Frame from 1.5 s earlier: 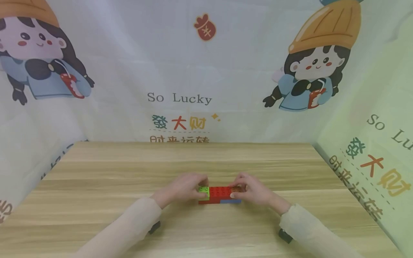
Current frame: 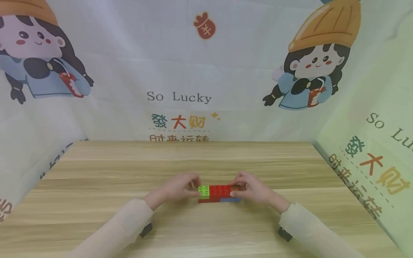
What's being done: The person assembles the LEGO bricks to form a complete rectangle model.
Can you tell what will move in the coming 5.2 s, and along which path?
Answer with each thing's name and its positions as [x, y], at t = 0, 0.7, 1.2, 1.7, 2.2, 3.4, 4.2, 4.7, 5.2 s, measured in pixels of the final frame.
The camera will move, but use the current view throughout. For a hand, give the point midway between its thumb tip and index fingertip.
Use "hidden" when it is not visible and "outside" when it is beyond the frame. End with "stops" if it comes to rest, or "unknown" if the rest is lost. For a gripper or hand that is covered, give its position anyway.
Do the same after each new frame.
multicolored LEGO brick assembly: [219, 193] [220, 194] [220, 193] [220, 192] [220, 192] [218, 189] [218, 187] [218, 188] [213, 182]
left hand: [196, 187] [196, 187] [197, 186] [207, 186] [207, 185] [200, 183] [201, 183] [201, 183] [197, 178]
right hand: [223, 186] [224, 185] [229, 185] [229, 185] [229, 185] [226, 179] [226, 182] [225, 182] [221, 176]

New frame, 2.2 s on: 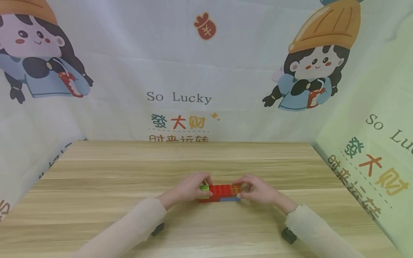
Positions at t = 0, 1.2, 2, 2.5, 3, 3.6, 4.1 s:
multicolored LEGO brick assembly: [220, 193] [218, 189] [218, 188] [218, 188] [213, 182] [212, 176] hidden
left hand: [207, 186] [200, 183] [201, 183] [201, 184] [197, 179] [193, 172] unknown
right hand: [229, 185] [226, 179] [225, 183] [225, 183] [221, 176] [220, 170] unknown

